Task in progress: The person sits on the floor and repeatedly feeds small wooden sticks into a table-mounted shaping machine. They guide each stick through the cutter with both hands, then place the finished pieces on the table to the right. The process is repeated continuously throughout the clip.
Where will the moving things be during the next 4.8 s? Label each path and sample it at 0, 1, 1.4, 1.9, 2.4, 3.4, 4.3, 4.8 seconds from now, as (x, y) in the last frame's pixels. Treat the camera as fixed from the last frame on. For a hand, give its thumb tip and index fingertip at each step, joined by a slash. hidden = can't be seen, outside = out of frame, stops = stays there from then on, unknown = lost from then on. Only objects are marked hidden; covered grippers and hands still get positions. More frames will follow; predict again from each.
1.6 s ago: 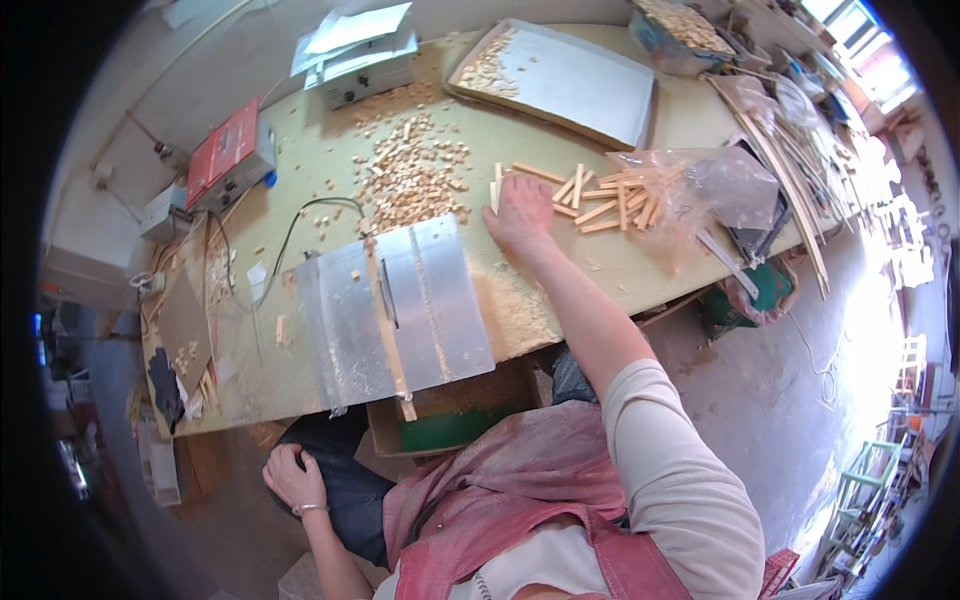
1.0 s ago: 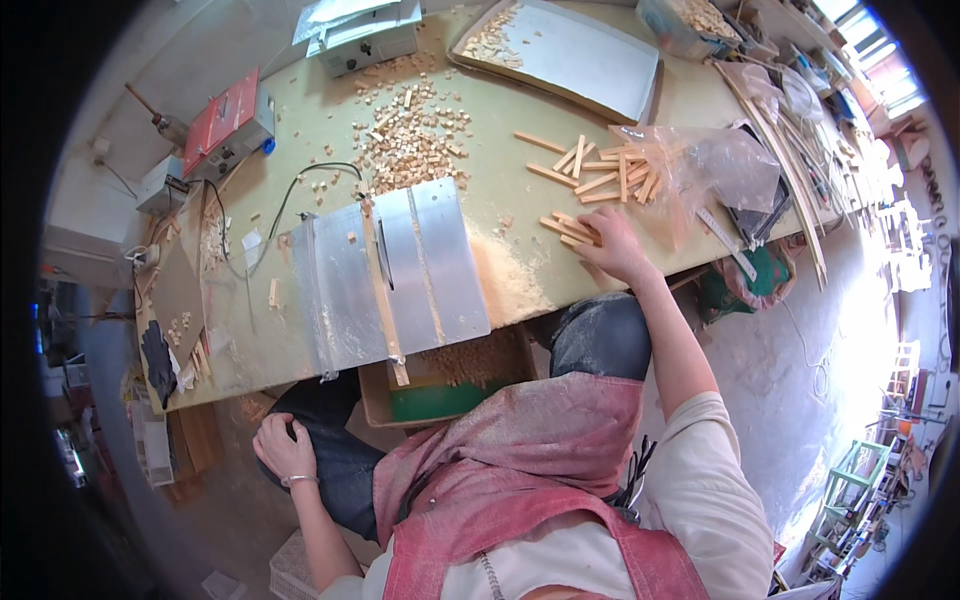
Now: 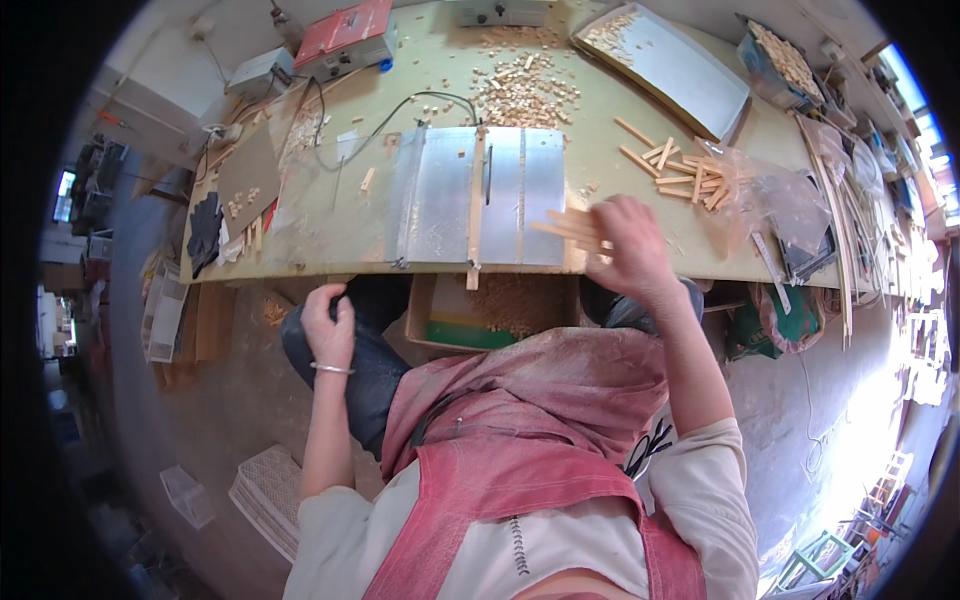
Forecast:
bunch of wooden sticks: (576, 231) (529, 232) (517, 236) (513, 234) (510, 232) (512, 210) (512, 193) (511, 181)
left hand: (342, 300)/(341, 290) (497, 268)/(473, 218) (496, 258)/(486, 215) (491, 257)/(489, 222) (489, 259)/(492, 229) (457, 309)/(436, 273) stops
right hand: (600, 247)/(599, 216) (576, 196)/(577, 178) (557, 204)/(559, 184) (497, 254)/(529, 205) (513, 250)/(518, 211) (519, 227)/(521, 194) (519, 209)/(521, 177) (518, 197)/(520, 165)

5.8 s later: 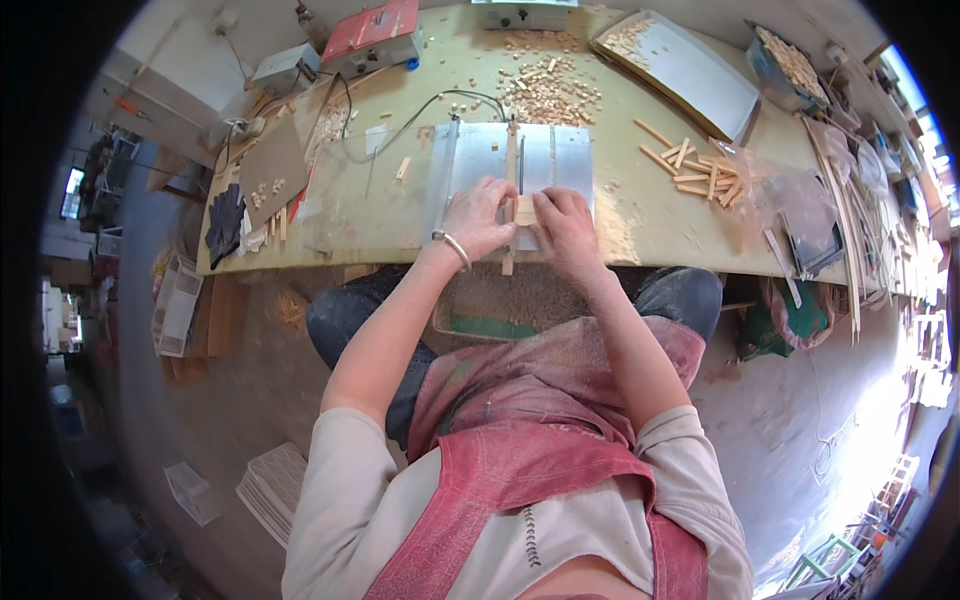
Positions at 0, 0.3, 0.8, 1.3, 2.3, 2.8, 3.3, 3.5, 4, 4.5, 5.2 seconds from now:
bunch of wooden sticks: (530, 210) (527, 204) (526, 193) (527, 179) (524, 212) (531, 202) (532, 178) (534, 171) (535, 215) (529, 212) (530, 185)
left hand: (511, 224)/(508, 196) (512, 219)/(509, 192) (511, 209)/(507, 183) (512, 196)/(506, 170) (510, 228)/(505, 200) (512, 219)/(507, 192) (514, 196)/(508, 171) (512, 194)/(507, 168) (509, 226)/(505, 210) (505, 220)/(501, 199) (512, 202)/(508, 173)
right hand: (535, 229)/(538, 195) (531, 221)/(535, 189) (531, 210)/(534, 180) (531, 196)/(535, 166) (529, 231)/(532, 196) (547, 218)/(549, 190) (547, 195)/(549, 168) (547, 188)/(549, 161) (551, 232)/(551, 201) (542, 229)/(542, 198) (540, 202)/(542, 172)

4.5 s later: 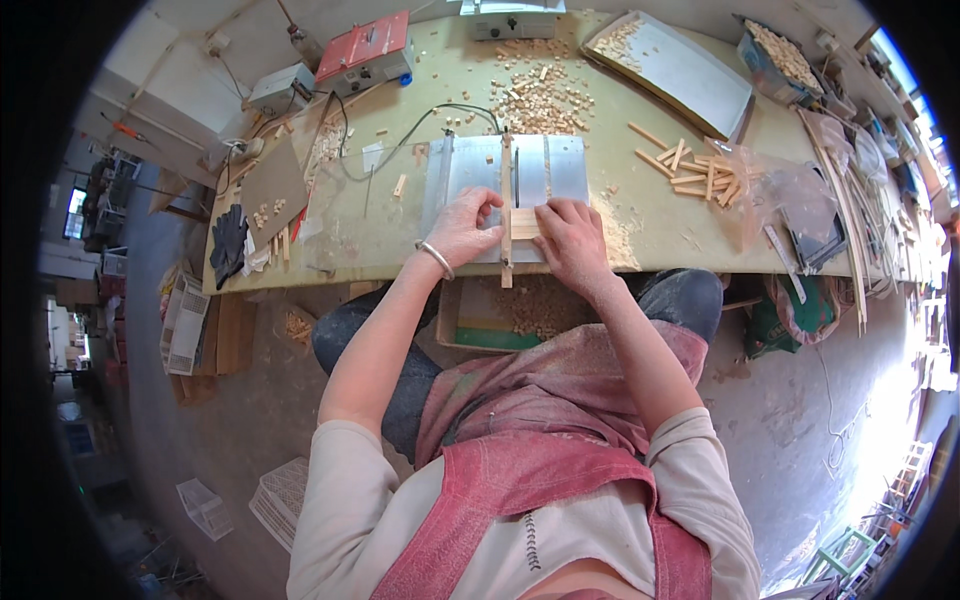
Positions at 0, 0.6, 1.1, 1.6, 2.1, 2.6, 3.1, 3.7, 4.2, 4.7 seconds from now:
bunch of wooden sticks: (526, 223) (526, 196) (531, 184) (522, 225) (522, 209) (522, 187) (531, 222) (530, 224) (529, 219) (529, 205)
left hand: (503, 232)/(498, 212) (509, 214)/(504, 185) (509, 210)/(505, 184) (504, 239)/(500, 213) (508, 224)/(504, 196) (509, 206)/(504, 180) (504, 249)/(502, 226) (509, 242)/(505, 212) (509, 238)/(505, 208) (511, 224)/(506, 197)
right hand: (541, 240)/(539, 209) (538, 212)/(537, 183) (540, 199)/(541, 172) unknown

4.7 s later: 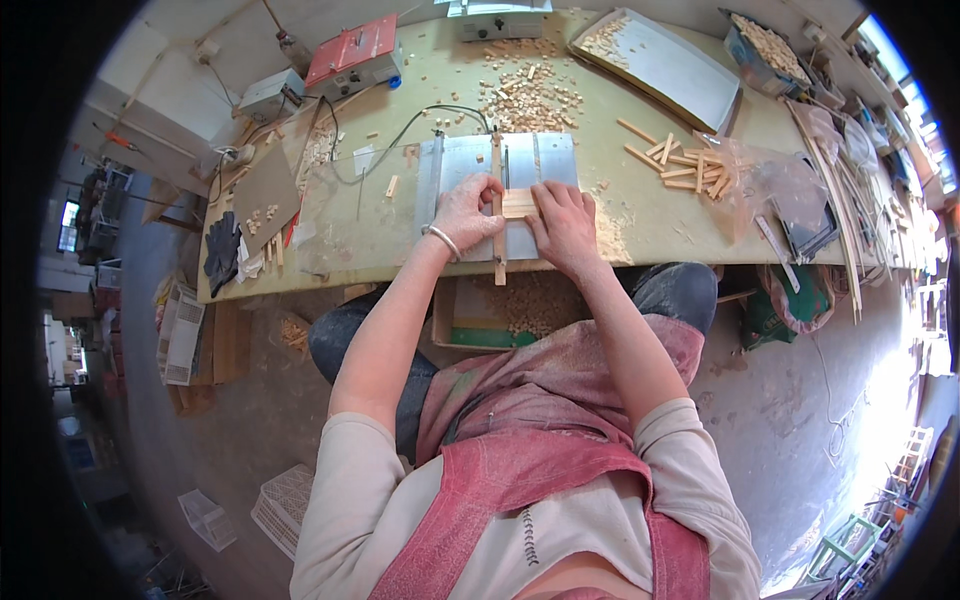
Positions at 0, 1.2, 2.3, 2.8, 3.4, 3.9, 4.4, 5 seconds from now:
bunch of wooden sticks: (521, 202) (526, 199) (517, 189) (524, 191) (515, 213) (514, 192) (517, 182) (511, 224)
left hand: (503, 222)/(497, 195) (500, 254)/(497, 224) (501, 209)/(495, 182) (499, 228)/(495, 200) (502, 231)/(496, 203) (502, 210)/(496, 184) (500, 208)/(496, 181) (503, 244)/(496, 213)
right hand: (530, 219)/(536, 187) (535, 217)/(541, 186) (524, 207)/(530, 175) (529, 206)/(534, 176) (520, 230)/(523, 199) (519, 208)/(523, 178) (520, 198)/(523, 170) (515, 243)/(518, 212)

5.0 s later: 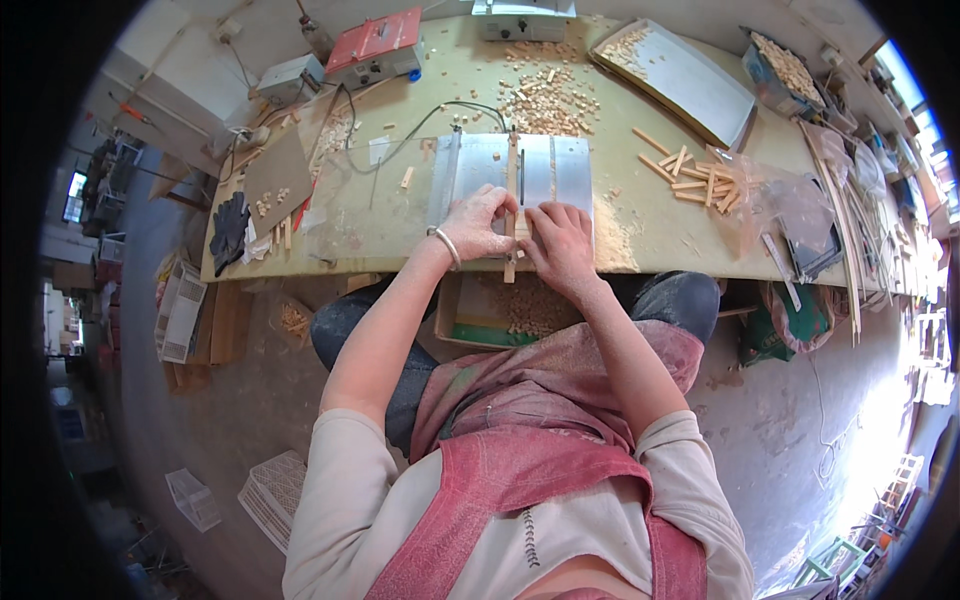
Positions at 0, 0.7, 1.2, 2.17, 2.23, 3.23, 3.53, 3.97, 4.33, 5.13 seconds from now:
bunch of wooden sticks: (522, 223) (524, 203) (525, 181) (520, 223) (520, 224) (518, 198) (517, 189) (514, 203) hidden hidden
left hand: (513, 243)/(508, 212) (510, 219)/(509, 193) (513, 199)/(510, 173) (515, 240)/(510, 210) (516, 241)/(510, 211) (512, 210)/(508, 184) (511, 203)/(507, 176) (510, 222)/(506, 195) (514, 284)/(514, 266) (333, 336)/(319, 318)
right hand: (525, 243)/(530, 212) (532, 219)/(529, 190) (532, 196)/(530, 170) (530, 242)/(523, 211) (530, 242)/(523, 210) (647, 223)/(664, 202) (647, 221)/(663, 202) (644, 219)/(662, 203) (637, 223)/(647, 209) (654, 163)/(680, 155)

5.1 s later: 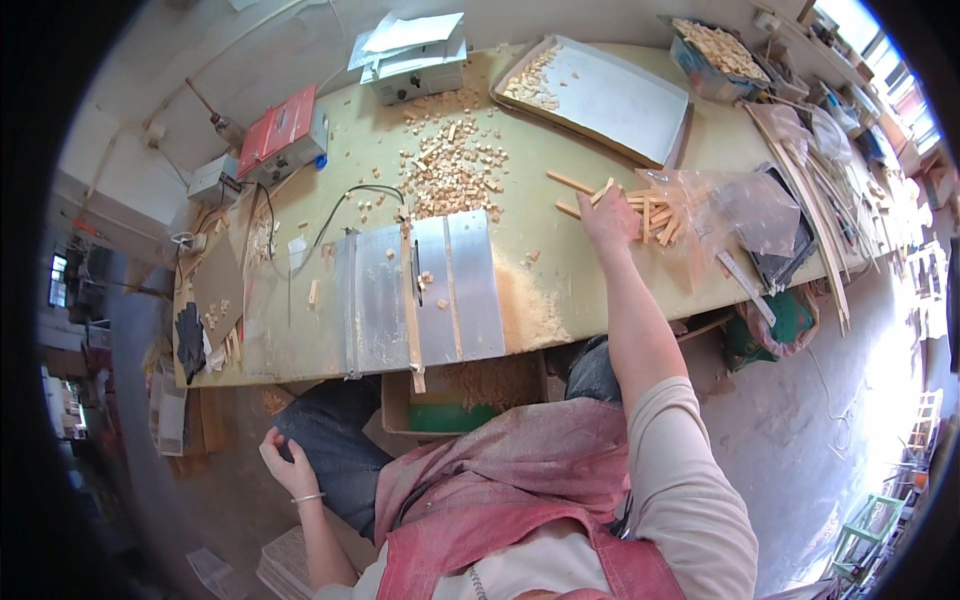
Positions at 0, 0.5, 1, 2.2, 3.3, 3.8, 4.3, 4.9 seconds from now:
single wooden stick: (602, 192) (570, 215) (452, 281) (559, 230) hidden hidden hidden hidden
bunch of wooden sticks: (582, 199) (582, 199) (582, 199) (572, 188) (477, 328) (469, 324) (461, 319) (445, 322)
right hand: (580, 202)/(609, 185) (580, 216)/(579, 207) (479, 272)/(474, 268) (583, 193)/(591, 182) (508, 338)/(487, 304) (502, 279)/(500, 256) (491, 279)/(482, 267) (452, 339)/(446, 304)

